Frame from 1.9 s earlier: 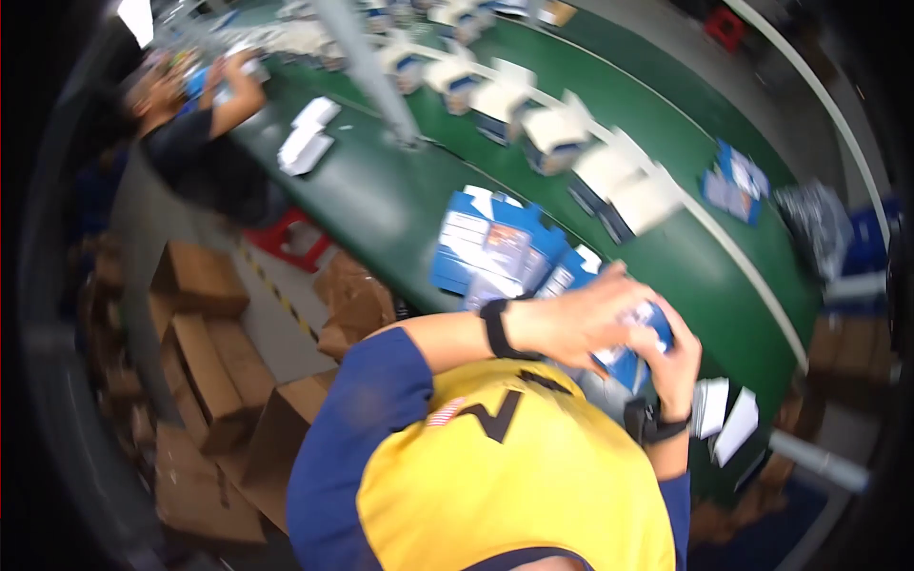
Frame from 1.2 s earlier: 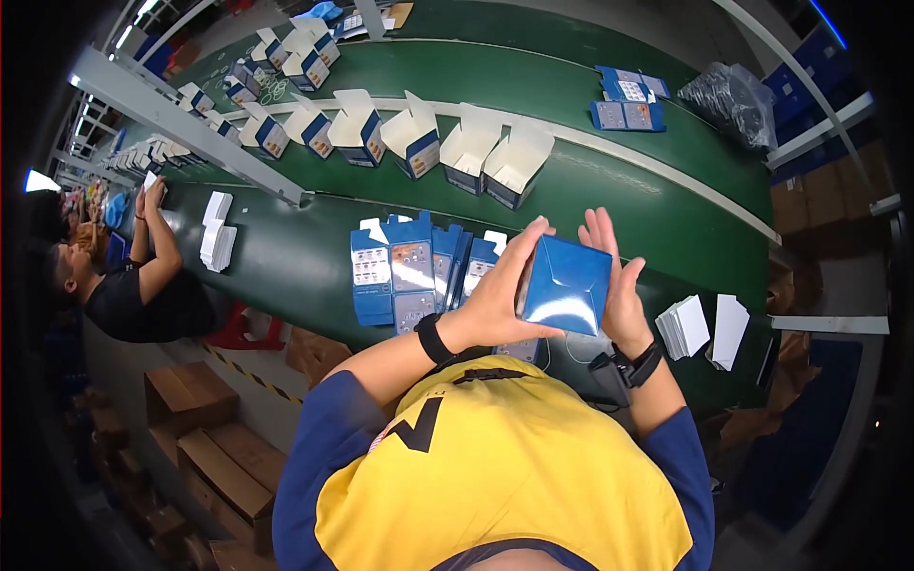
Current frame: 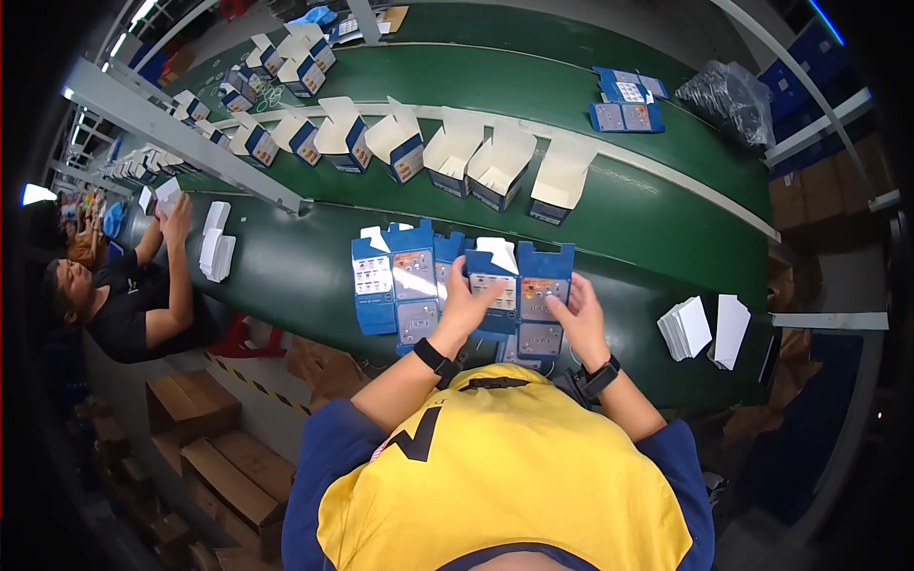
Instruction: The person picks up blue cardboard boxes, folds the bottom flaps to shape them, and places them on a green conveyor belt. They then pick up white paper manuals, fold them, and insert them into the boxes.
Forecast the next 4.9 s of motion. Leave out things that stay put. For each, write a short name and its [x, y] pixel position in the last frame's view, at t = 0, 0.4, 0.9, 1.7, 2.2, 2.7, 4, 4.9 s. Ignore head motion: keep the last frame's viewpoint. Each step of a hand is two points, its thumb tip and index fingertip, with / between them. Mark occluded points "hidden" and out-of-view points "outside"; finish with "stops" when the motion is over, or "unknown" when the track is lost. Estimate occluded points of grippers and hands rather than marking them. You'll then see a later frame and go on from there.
blue cardboard box: [520, 295] [548, 295] [552, 310] [562, 317] [558, 321] [567, 323] [591, 285] [623, 215]
blue cardboard box: hidden [491, 274] [491, 274] [491, 274] [491, 274] [491, 274] [491, 274] [562, 290]
left hand: [504, 287]/[472, 254] [529, 306]/[517, 255] [538, 343]/[528, 250] [552, 358]/[558, 306] [541, 359]/[573, 303] [547, 360]/[585, 288] [549, 293]/[578, 278] [556, 283]/[518, 243]
right hand: [542, 309]/[564, 275] [546, 324]/[575, 247] [566, 361]/[585, 252] [572, 320]/[578, 267] [559, 320]/[557, 275] [564, 319]/[564, 287] [610, 261]/[585, 245] [586, 319]/[586, 297]

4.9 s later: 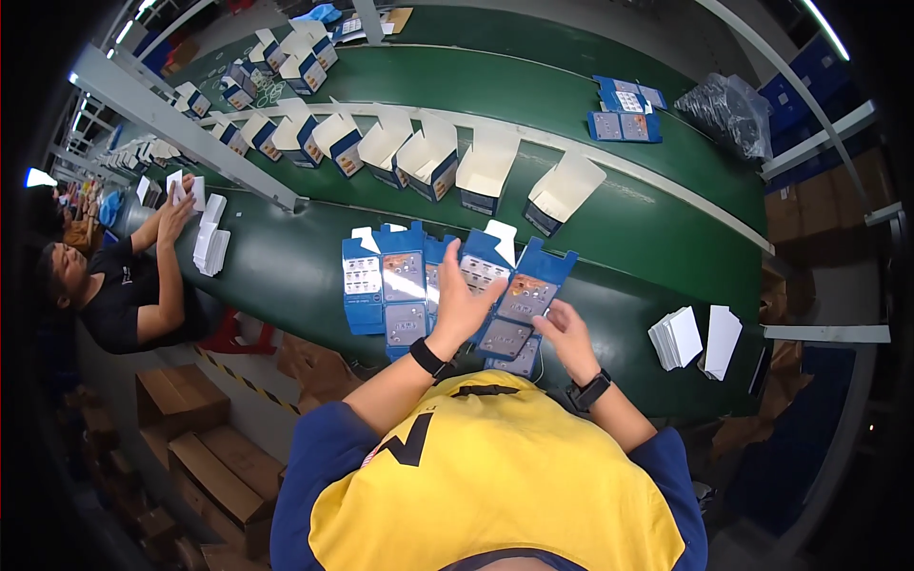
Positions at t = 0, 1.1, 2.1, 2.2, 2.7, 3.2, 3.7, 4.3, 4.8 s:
blue cardboard box: [510, 293] [584, 317] [593, 333] [589, 333] [590, 343] [597, 324] [595, 212] [555, 208] [555, 208]
white and brown paper insert: [721, 341] [721, 341] [721, 341] [721, 341] [721, 341] [721, 341] [721, 341] [731, 353] [737, 356]
left hand: [499, 283]/[458, 240] [553, 350]/[560, 261] [574, 374]/[594, 324] [574, 377]/[594, 316] [577, 388]/[607, 306] [583, 351]/[612, 310] [519, 352]/[538, 311] [495, 355]/[514, 317] [673, 349]/[671, 333]
right hand: [533, 324]/[538, 302] [613, 398]/[614, 263] [613, 352]/[625, 291] [598, 343]/[614, 286] [606, 340]/[603, 284] [651, 289]/[610, 266] [589, 239]/[633, 205] [700, 368]/[712, 364] [681, 369]/[682, 355]

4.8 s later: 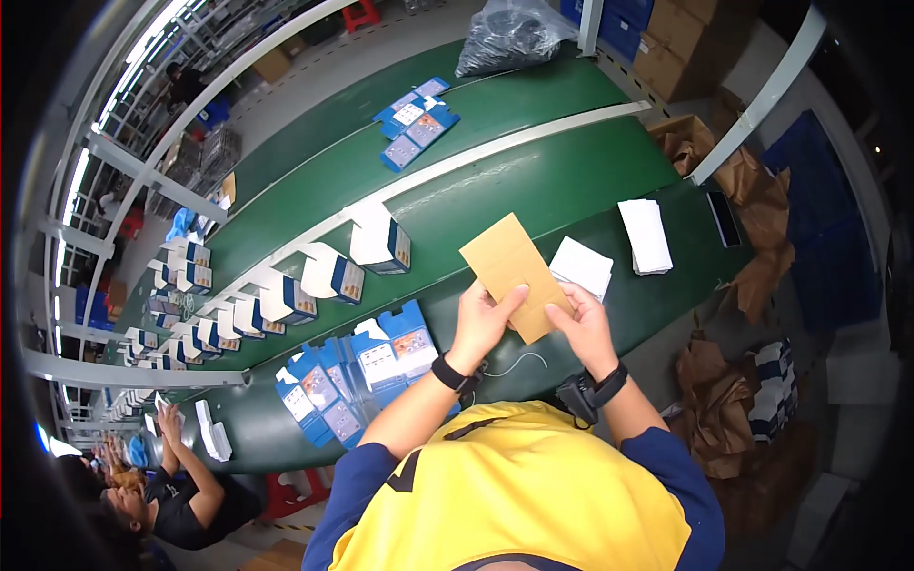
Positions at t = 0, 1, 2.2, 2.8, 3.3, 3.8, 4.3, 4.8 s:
white and brown paper insert: [516, 276] [479, 309] [466, 318] [388, 328] [317, 369] [294, 351] [305, 259] [326, 246]
left hand: [520, 293]/[514, 277] [483, 334]/[482, 297] [470, 310]/[473, 292] [458, 324]/[455, 306] [413, 349]/[409, 337] [394, 344]/[389, 332] [355, 253]/[352, 248] [377, 268]/[369, 264]
right hand: [546, 305]/[543, 288] [597, 274]/[595, 253] [502, 322]/[507, 304] [469, 316]/[459, 295] [423, 327]/[406, 310] [389, 317]/[367, 296] [370, 234]/[353, 204] [388, 234]/[353, 231]

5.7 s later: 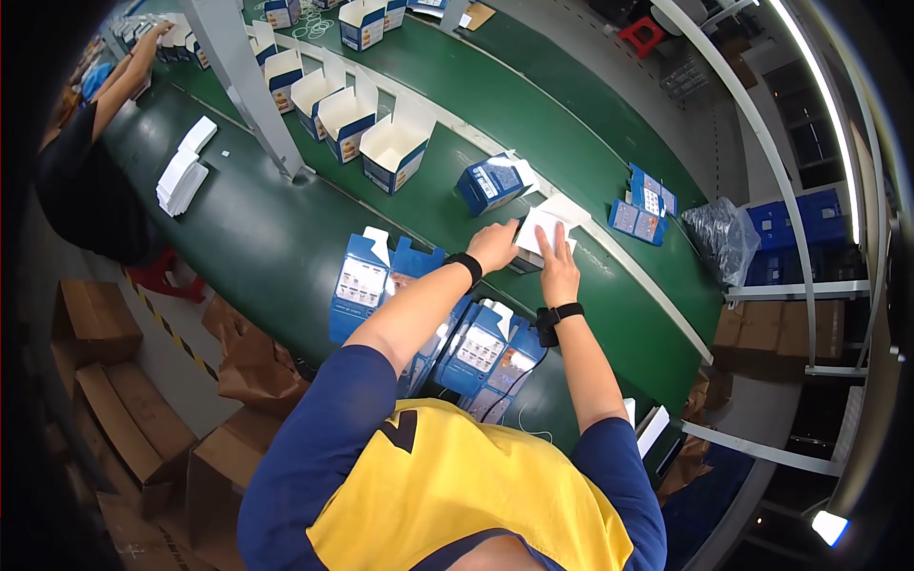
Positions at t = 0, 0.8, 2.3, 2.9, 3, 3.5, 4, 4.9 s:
blue cardboard box: [493, 183] [493, 183] [493, 183] [487, 126] [459, 139] [451, 162] [527, 224] [527, 224]
blue cardboard box: [531, 250] [530, 238] [495, 216] [507, 211] stops
blue cardboard box: [493, 358] [493, 358] [493, 358] [493, 358] [493, 358] [493, 358] [496, 358] [607, 401]
white and brown paper insert: [544, 233] [542, 232] hidden [501, 215] stops
left hand: [512, 246]/[508, 232] [513, 231]/[507, 228] [480, 210]/[478, 198] [475, 157]/[472, 143] [459, 169]/[447, 150] [438, 182]/[420, 170] [497, 355]/[468, 306] [568, 393]/[572, 351]
right hand: [553, 260]/[537, 227] [535, 257]/[529, 230] [507, 227]/[497, 216] [580, 363]/[579, 343] [575, 367]/[573, 348] [531, 367]/[541, 358] [505, 368]/[522, 351] [571, 416]/[603, 353]

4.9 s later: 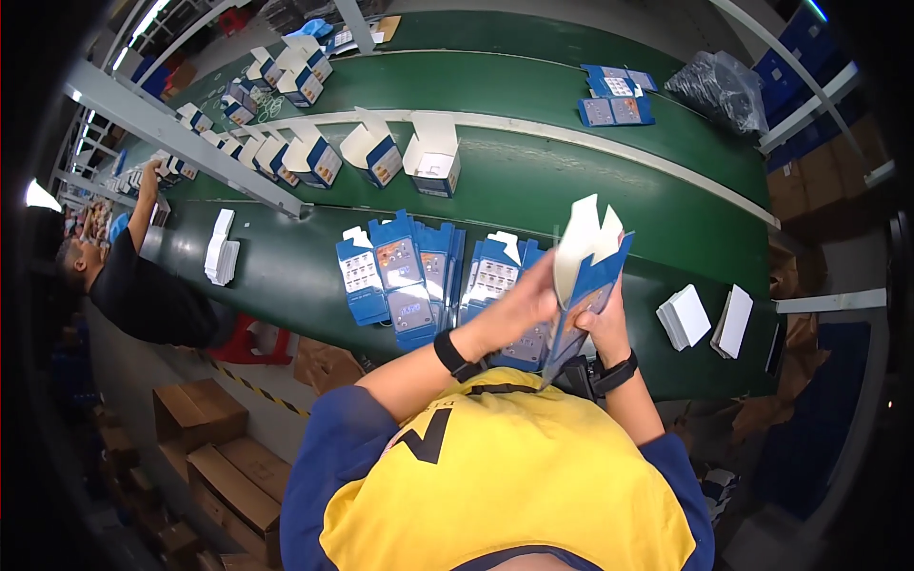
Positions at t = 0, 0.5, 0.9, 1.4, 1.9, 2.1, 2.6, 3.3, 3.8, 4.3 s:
blue cardboard box: [583, 278] [573, 297] [574, 299] [566, 295] [561, 307] [580, 302] [578, 277] [578, 168] stops
blue cardboard box: [500, 281] [500, 281] [500, 281] [500, 281] [500, 281] [500, 281] [500, 281] [524, 297] [531, 298] [577, 284]
left hand: [555, 293]/[556, 253] [538, 329]/[543, 242] [549, 343]/[563, 304] [545, 361]/[553, 291] [541, 368]/[557, 289] [555, 369]/[555, 258] [548, 317]/[578, 274] [505, 302]/[485, 265] [518, 263]/[499, 250] [569, 349]/[561, 256]
right hand: [568, 317]/[598, 244] [582, 357]/[613, 239] [617, 301]/[616, 231] [565, 316]/[577, 262] [551, 320]/[555, 269] [608, 314]/[582, 241] [620, 246]/[586, 242] [565, 285]/[569, 270] [554, 318]/[566, 279] [585, 314]/[620, 233]

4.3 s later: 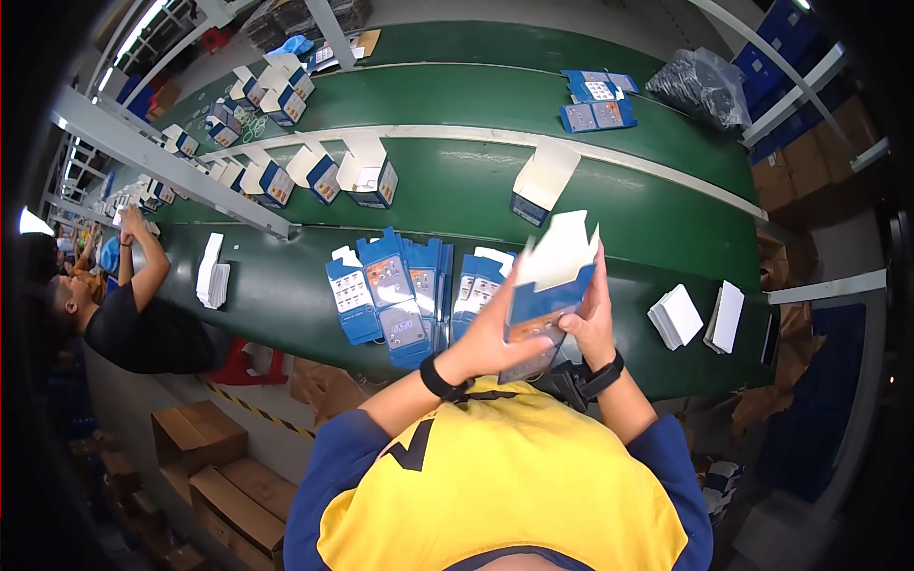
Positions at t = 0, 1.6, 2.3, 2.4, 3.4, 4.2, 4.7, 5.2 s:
blue cardboard box: [550, 293] [551, 314] [574, 300] [572, 301] [571, 189] stops
blue cardboard box: [483, 285] [483, 285] [483, 285] [483, 285] [521, 308] [572, 281] [575, 311] [572, 315]
left hand: [546, 359]/[534, 266] [534, 366]/[557, 302] [558, 339]/[555, 253] [553, 335]/[556, 254] [503, 306]/[476, 271] [567, 348]/[539, 256] [545, 346]/[558, 294] [554, 353]/[562, 311]
right hand: [558, 324]/[595, 237] [549, 321]/[553, 272] [616, 264]/[598, 235] [609, 257]/[589, 237] [535, 329]/[545, 304] [562, 325]/[595, 242] [573, 321]/[602, 238] [583, 311]/[589, 254]

